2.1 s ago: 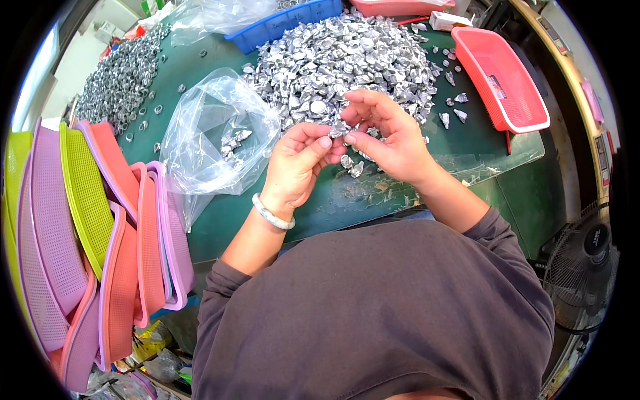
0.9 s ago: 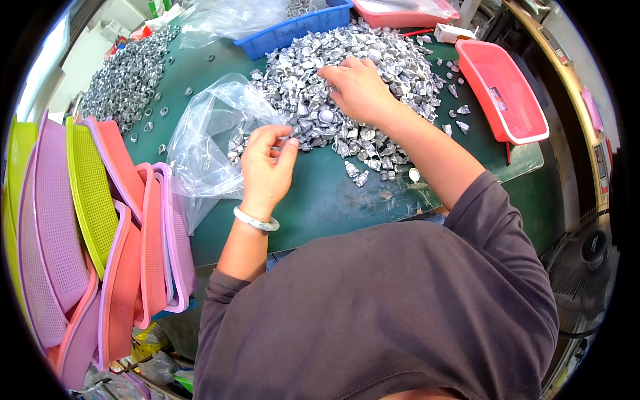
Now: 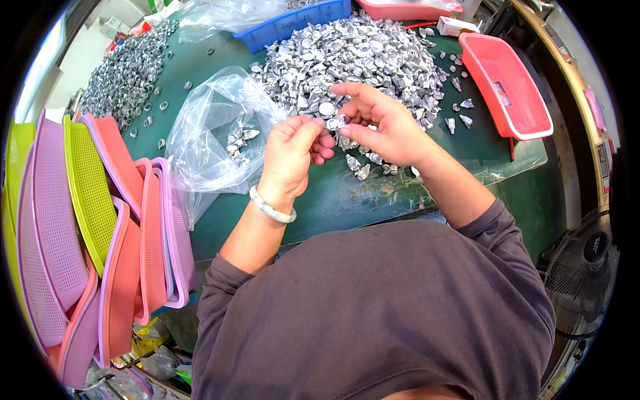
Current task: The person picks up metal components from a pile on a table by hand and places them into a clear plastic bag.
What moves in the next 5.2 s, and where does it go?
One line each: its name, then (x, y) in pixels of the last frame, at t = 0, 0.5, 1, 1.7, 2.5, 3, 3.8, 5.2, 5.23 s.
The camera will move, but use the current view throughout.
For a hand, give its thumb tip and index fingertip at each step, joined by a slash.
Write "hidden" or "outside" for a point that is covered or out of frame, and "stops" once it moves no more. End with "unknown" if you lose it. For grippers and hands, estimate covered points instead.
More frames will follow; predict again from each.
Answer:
small silver metal component: hidden hidden hidden hidden hidden (345, 99) (338, 119) (344, 132) (344, 132)
left hand: (319, 121)/(324, 129) (323, 125)/(325, 137) (327, 128)/(329, 135) (326, 137)/(325, 132) (272, 134)/(263, 120) (327, 121)/(326, 107) (320, 114)/(330, 121) (330, 134)/(335, 149) (330, 134)/(335, 149)
right hand: (347, 132)/(334, 94) (351, 127)/(339, 96) (353, 132)/(342, 97) (352, 141)/(345, 92) (363, 80)/(338, 60) (357, 91)/(338, 58) (350, 129)/(342, 89) (356, 135)/(341, 100) (357, 135)/(341, 99)

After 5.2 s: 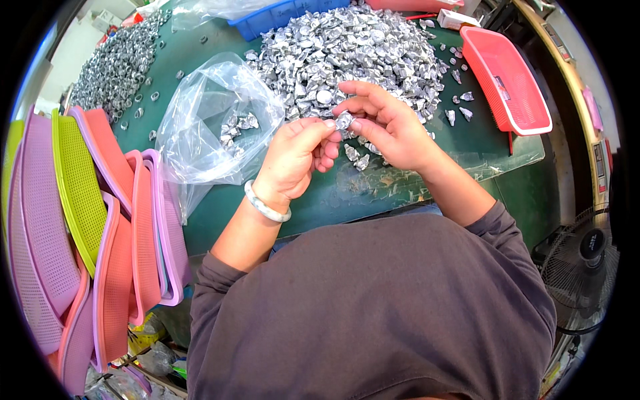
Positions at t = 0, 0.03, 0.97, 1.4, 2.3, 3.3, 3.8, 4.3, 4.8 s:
left hand: (329, 123)/(334, 139) (330, 124)/(335, 139) (333, 134)/(331, 130) (245, 118)/(234, 109) (316, 132)/(314, 122) (310, 116)/(328, 125) (312, 116)/(328, 130) (320, 118)/(329, 129) (321, 117)/(327, 131)
right hand: (357, 124)/(342, 88) (358, 124)/(342, 87) (357, 135)/(350, 80) (381, 74)/(376, 52) (379, 56)/(362, 34) (347, 118)/(336, 81) (346, 120)/(338, 86) (350, 120)/(339, 87) (349, 124)/(340, 92)

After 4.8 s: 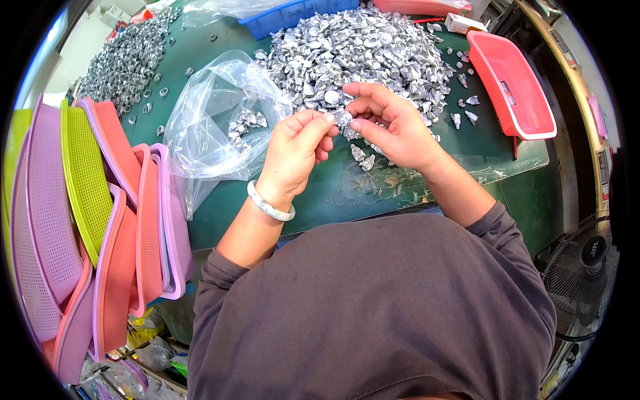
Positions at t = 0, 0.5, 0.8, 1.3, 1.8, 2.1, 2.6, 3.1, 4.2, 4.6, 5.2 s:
small silver metal component: hidden hidden hidden hidden hidden hidden hidden hidden (351, 100) (358, 109) (363, 111)
left hand: (328, 116)/(334, 130) (324, 117)/(329, 134) (328, 119)/(331, 134) (336, 127)/(335, 126) (251, 108)/(241, 103) (290, 123)/(282, 109) (278, 143)/(276, 132) (286, 138)/(278, 117) (336, 107)/(345, 112) (341, 109)/(350, 118) (345, 111)/(353, 124)
right hand: (355, 124)/(348, 92) (356, 122)/(348, 93) (355, 125)/(348, 92) (359, 133)/(351, 89) (388, 87)/(382, 67) (367, 56)/(365, 37) (354, 38)/(338, 24) (351, 40)/(323, 34) (361, 101)/(360, 75) (371, 110)/(366, 76) (377, 114)/(372, 79)

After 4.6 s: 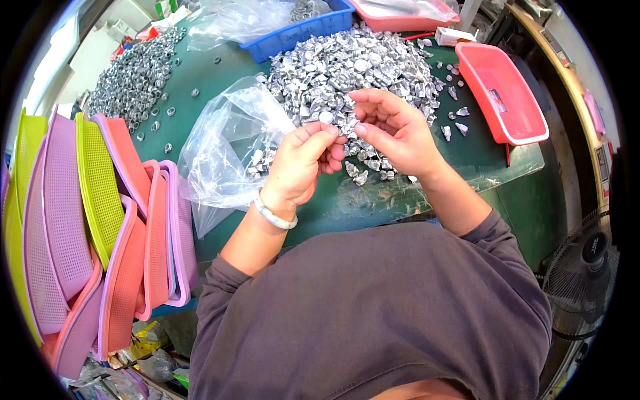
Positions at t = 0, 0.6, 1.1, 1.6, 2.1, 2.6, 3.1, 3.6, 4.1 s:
small silver metal component: (347, 128) (352, 130) (357, 134) (273, 126) hidden hidden hidden hidden hidden
left hand: (332, 129)/(340, 137) (335, 131)/(343, 142) (347, 141)/(349, 142) (277, 131)/(272, 127) (306, 145)/(303, 132) (335, 138)/(342, 142) (329, 133)/(339, 145) (332, 135)/(341, 149) (337, 136)/(345, 142)
right hand: (359, 128)/(353, 97) (364, 132)/(358, 100) (370, 140)/(363, 98) (383, 120)/(377, 93) (360, 123)/(352, 109) (355, 128)/(349, 114) (359, 134)/(351, 121) (362, 132)/(353, 114) (368, 134)/(360, 111)

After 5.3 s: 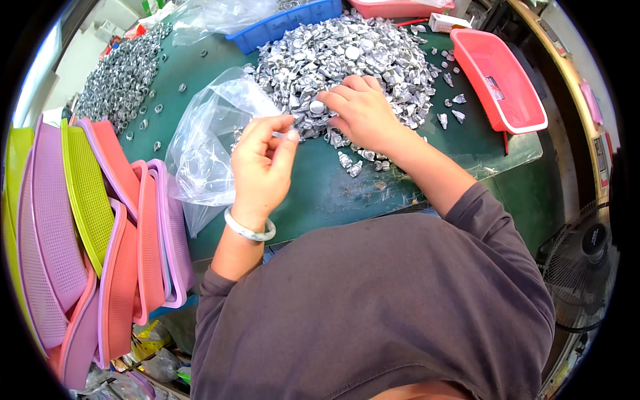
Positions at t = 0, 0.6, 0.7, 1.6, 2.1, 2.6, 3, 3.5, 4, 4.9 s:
small silver metal component: hidden hidden hidden (362, 140) (366, 137) (366, 137) (371, 138) (370, 139) (345, 154) (346, 171)
left hand: (289, 136)/(289, 120) (335, 135)/(349, 133) (334, 133)/(351, 133) (348, 138)/(355, 154) (352, 132)/(357, 151) (352, 134)/(358, 154) (359, 142)/(362, 151) (364, 149)/(361, 146) (334, 143)/(340, 143) (356, 153)/(361, 152)
right hand: (339, 119)/(324, 97) (343, 135)/(344, 103) (344, 138)/(347, 106) (372, 143)/(367, 118) (378, 139)/(369, 117) (379, 137)/(371, 117) (382, 144)/(376, 112) (385, 145)/(379, 102) (396, 141)/(386, 121) (390, 138)/(374, 117)

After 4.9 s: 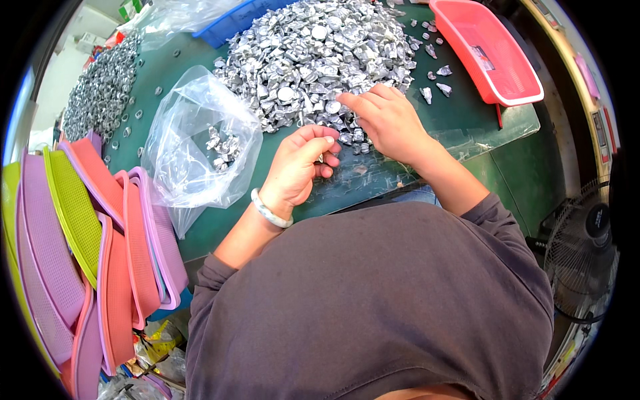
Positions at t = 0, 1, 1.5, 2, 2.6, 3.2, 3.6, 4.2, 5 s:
left hand: (329, 138)/(336, 136) (331, 127)/(336, 134) (329, 124)/(332, 136) (332, 129)/(334, 135) (331, 133)/(333, 129) (323, 124)/(337, 128) (325, 126)/(337, 129) (334, 125)/(340, 119) (336, 129)/(339, 121)
right hand: (367, 119)/(346, 98) (360, 130)/(350, 90) (359, 130)/(350, 94) (361, 131)/(352, 93) (360, 134)/(351, 94) (356, 133)/(344, 102) (357, 132)/(341, 107) (359, 131)/(336, 115) (351, 139)/(340, 105)

